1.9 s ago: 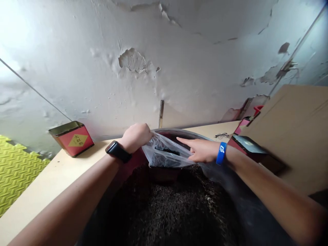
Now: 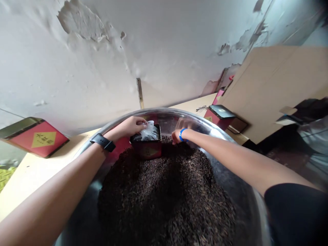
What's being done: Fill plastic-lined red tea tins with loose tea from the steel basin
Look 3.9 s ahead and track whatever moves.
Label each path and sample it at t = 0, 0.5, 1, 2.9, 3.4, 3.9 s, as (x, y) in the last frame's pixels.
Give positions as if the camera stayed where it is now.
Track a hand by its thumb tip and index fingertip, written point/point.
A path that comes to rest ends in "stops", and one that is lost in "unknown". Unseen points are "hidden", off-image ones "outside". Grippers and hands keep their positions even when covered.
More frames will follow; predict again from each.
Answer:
red tea tin: (147, 146) (147, 146) (147, 146) (147, 146) (144, 148) (188, 144)
black tin lid: hidden hidden (159, 177) (146, 131) (143, 133) (169, 126)
left hand: (147, 127)/(148, 127) (147, 127)/(149, 127) (147, 127)/(148, 127) (133, 122)/(136, 126) (136, 123)/(137, 130) (162, 117)/(161, 116)
right hand: (167, 140)/(171, 139) (169, 169)/(169, 166) (168, 180)/(166, 174) (154, 126)/(154, 125) (145, 141)/(140, 127) (178, 142)/(171, 113)

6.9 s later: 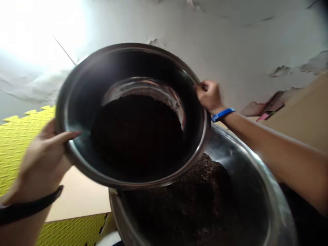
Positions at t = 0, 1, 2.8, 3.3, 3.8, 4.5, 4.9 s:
smaller steel basin: (133, 116) hidden (54, 204) (86, 169) (110, 143) stops
red tea tin: hidden hidden (126, 134) (153, 136) (181, 138) (186, 136) (184, 139)
black tin lid: hidden hidden (128, 126) (155, 129) (180, 132) (184, 131) (184, 135)

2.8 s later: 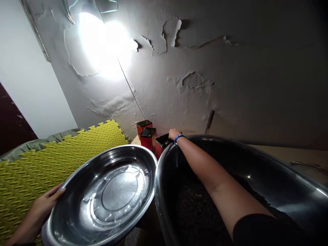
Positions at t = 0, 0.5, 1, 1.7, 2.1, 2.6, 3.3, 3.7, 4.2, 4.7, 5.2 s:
smaller steel basin: (105, 195) (133, 170) (157, 149) stops
red tea tin: (162, 147) (188, 154) (222, 163) (228, 162) (226, 165) (220, 163) (220, 171) (231, 166) stops
black tin lid: (163, 139) (188, 146) (219, 154) (226, 153) (225, 158) (215, 134) (208, 152) hidden hidden hidden hidden
clear plastic liner bag: hidden hidden hidden hidden hidden (220, 162) (223, 159) (225, 158) (227, 157) stops

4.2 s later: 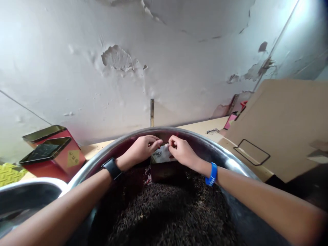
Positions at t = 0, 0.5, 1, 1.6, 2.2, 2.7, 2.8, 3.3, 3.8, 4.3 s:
red tea tin: (164, 169) (164, 169) (164, 169) (164, 169) (168, 168) (167, 162) (168, 160) (167, 157) (159, 162) (159, 162)
clear plastic liner bag: (163, 154) (165, 152) (167, 152) (169, 151) (165, 152) (163, 148) (164, 146) (164, 141) (159, 145) (158, 152)
left hand: (162, 145)/(164, 149) (153, 144)/(155, 145) (151, 150)/(152, 148) (152, 151)/(158, 146) (150, 164)/(150, 159) unknown
right hand: (168, 146)/(171, 148) (174, 144)/(170, 144) (178, 142)/(175, 143) (181, 143)/(177, 144) (181, 170)/(174, 149) (178, 155)/(178, 148) (181, 150)/(179, 147) (178, 148)/(177, 144) (177, 148)/(175, 149) (177, 158)/(177, 161)

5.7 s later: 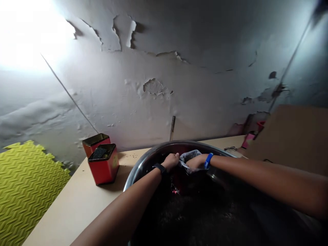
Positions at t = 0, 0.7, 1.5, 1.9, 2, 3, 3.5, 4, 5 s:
red tea tin: (189, 174) (199, 173) (218, 183) (210, 178) (208, 179) (208, 180) (212, 180) (209, 179) (208, 181)
clear plastic liner bag: (190, 161) (192, 163) (202, 170) (198, 165) (196, 164) (198, 164) (201, 165) (200, 165) (200, 169)
left hand: (181, 153)/(181, 162) (181, 159)/(183, 160) (196, 157)/(194, 158) (189, 156)/(188, 157) (187, 156)/(187, 156) unknown

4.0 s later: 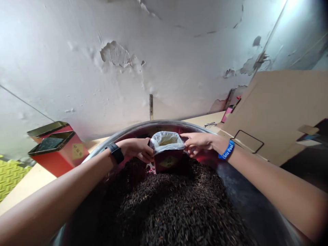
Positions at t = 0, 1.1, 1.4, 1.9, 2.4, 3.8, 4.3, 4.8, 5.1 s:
clear plastic liner bag: (168, 142) (169, 147) (168, 146) (169, 150) (168, 149) (165, 143) stops
left hand: (155, 157)/(157, 152) (152, 158)/(158, 152) (155, 140)/(156, 142) (155, 148)/(156, 150) (152, 151)/(154, 150) (152, 158)/(153, 159) (152, 152)/(154, 156) (153, 158)/(155, 159) (147, 143)/(148, 143)
right hand: (186, 149)/(177, 137) (183, 145)/(176, 141) (180, 138)/(178, 141) (181, 143)/(176, 143) (180, 146)/(174, 144) (183, 154)/(182, 154) (184, 148)/(182, 152) (183, 152)/(181, 152) (182, 135)/(181, 136)

